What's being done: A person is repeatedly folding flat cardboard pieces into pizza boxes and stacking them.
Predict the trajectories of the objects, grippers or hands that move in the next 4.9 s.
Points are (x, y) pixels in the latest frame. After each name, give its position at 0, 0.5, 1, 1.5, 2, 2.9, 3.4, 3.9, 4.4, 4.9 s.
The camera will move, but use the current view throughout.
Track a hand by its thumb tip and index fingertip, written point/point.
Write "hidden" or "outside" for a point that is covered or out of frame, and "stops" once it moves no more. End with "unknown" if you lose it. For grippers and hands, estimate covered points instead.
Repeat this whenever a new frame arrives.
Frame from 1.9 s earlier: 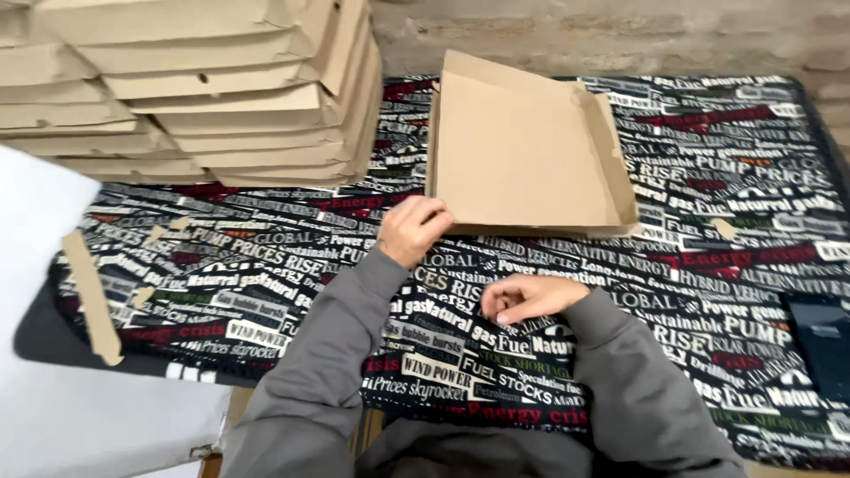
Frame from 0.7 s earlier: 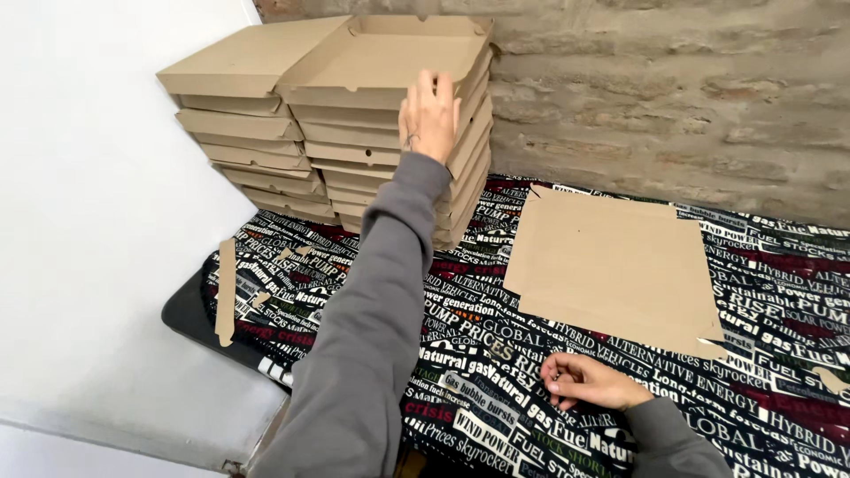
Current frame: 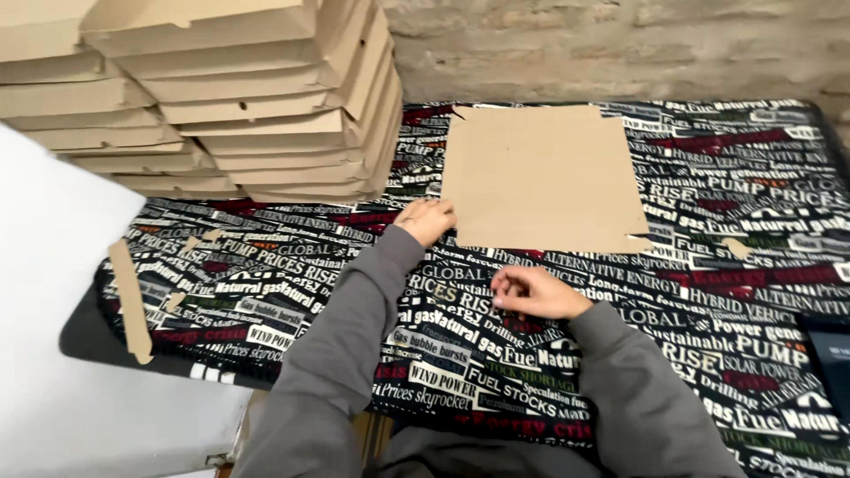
cardboard pizza box base: (542, 179) (548, 175) (529, 168) (503, 204) (524, 201) (520, 198) (534, 263) (518, 320) stops
left hand: (451, 223)/(451, 223) (485, 252)/(472, 226) (469, 223)/(470, 227) (411, 232)/(419, 231) (523, 308)/(512, 285) (524, 299)/(517, 282) (443, 343)/(442, 337) (397, 384)/(400, 385) stops
right hand: (496, 302)/(491, 290) (537, 245)/(541, 239) (609, 214)/(604, 213) (578, 284)/(565, 267) (556, 272)/(561, 267) (539, 276)/(533, 274) (666, 230)/(668, 230) (626, 246)/(633, 243) (624, 236)/(618, 233) (606, 243)/(596, 242)

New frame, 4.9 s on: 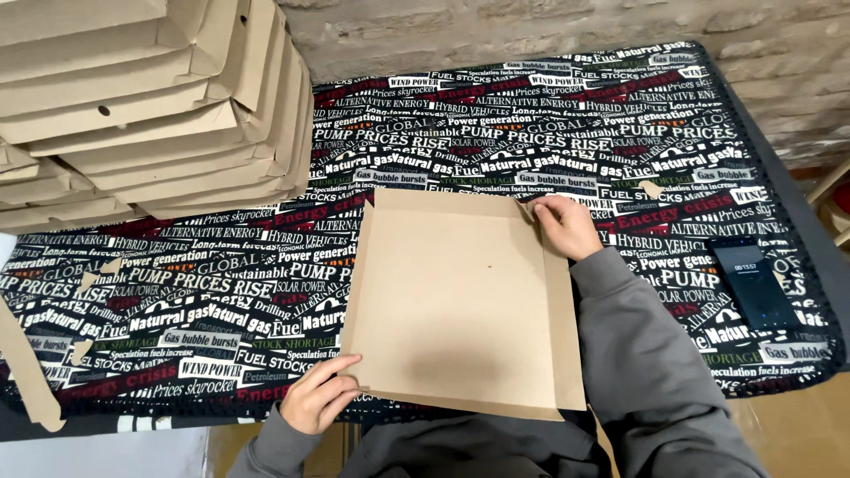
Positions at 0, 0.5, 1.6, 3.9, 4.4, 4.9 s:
folded cardboard pizza box lid: (82, 11) (82, 11) hidden hidden (570, 118) (474, 186)
cardboard pizza box base: (462, 299) (460, 299) (445, 289) (451, 189) hidden hidden
right hand: (539, 206)/(530, 206) (535, 209)/(525, 199) (518, 189)/(510, 194) (579, 151)/(585, 135) (663, 226)/(653, 207) (566, 220)/(578, 217)

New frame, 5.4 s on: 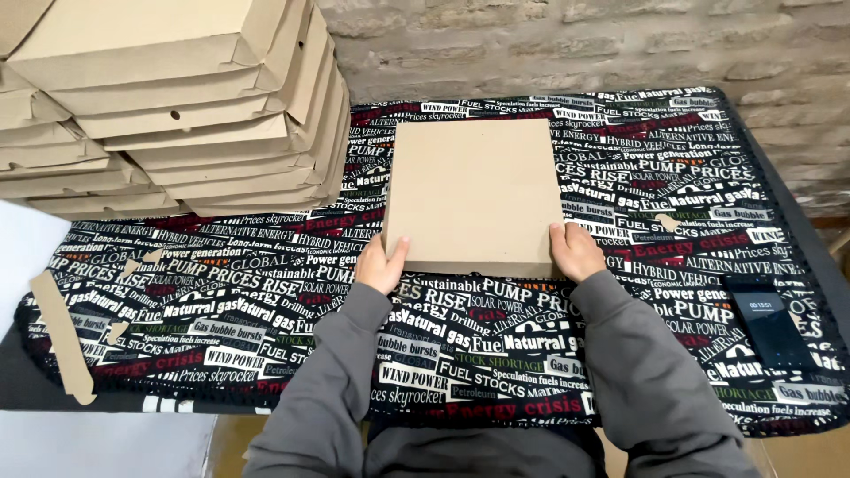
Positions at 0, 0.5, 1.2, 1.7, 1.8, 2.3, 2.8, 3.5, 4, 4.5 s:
folded cardboard pizza box lid: (474, 191) (475, 171) (461, 162) (418, 196) (414, 204) (413, 236) (415, 250) (478, 210) (481, 205) (474, 199)
cardboard pizza box base: hidden hidden hidden (507, 290) (506, 293) (507, 324) hidden hidden hidden hidden
left hand: (412, 237)/(389, 237) (412, 225)/(389, 221) (393, 257)/(374, 234) (317, 159)/(318, 140) (308, 154)/(310, 135) (312, 175)/(317, 157) (304, 175)/(314, 166) (397, 246)/(383, 204) (415, 271)/(409, 228) (399, 244)/(389, 218)
right hand: (551, 224)/(560, 233) (554, 214)/(559, 217) (563, 213)/(567, 202) (539, 230)/(535, 216) (532, 235)/(527, 220) (517, 244)/(511, 237) (514, 240)/(508, 233) (557, 224)/(559, 215) (571, 217)/(566, 205) (545, 270)/(564, 197)

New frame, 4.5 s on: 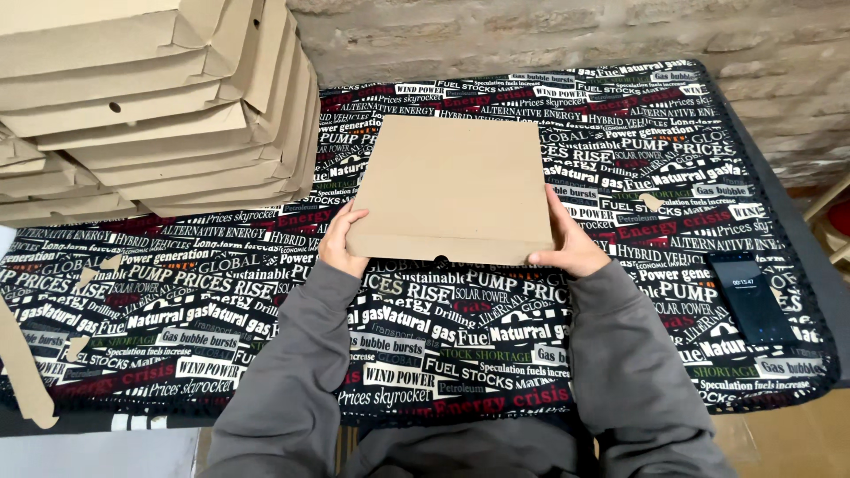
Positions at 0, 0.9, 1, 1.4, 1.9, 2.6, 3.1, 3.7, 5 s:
folded cardboard pizza box lid: (454, 189) (460, 179) (462, 177) (465, 174) (465, 176) (464, 181) (465, 179) (472, 178) (483, 179)
left hand: (378, 239)/(365, 213) (369, 233)/(361, 210) (371, 232)/(362, 220) (374, 236)/(363, 225) (366, 229)/(358, 211) (370, 245)/(371, 207) (372, 233)/(364, 231) (385, 244)/(383, 218) (403, 248)/(398, 236)
right hand: (530, 259)/(546, 183) (546, 217)/(551, 185) (547, 216)/(553, 185) (551, 214)/(558, 186) (555, 215)/(560, 186) (555, 215)/(554, 188) (556, 213)/(556, 189) (555, 212)/(560, 185) (578, 209)/(573, 185)

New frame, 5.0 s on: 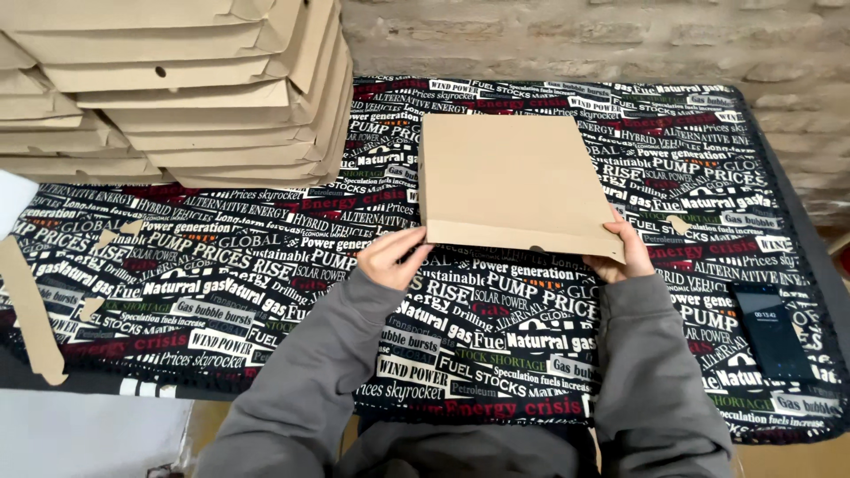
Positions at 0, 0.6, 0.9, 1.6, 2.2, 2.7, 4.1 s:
folded cardboard pizza box lid: (514, 182) (509, 183) (512, 182) (511, 181) (508, 174) (497, 149) outside
left hand: (429, 243)/(426, 230) (420, 235)/(421, 221) (421, 238)/(423, 230) (428, 239)/(419, 219) (422, 245)/(416, 200) (385, 193)/(390, 178) (47, 21)/outside
right hand: (604, 222)/(601, 198) (601, 222)/(597, 198) (605, 222)/(600, 199) (602, 222)/(599, 197) (571, 256)/(591, 193) (564, 235)/(595, 164) outside

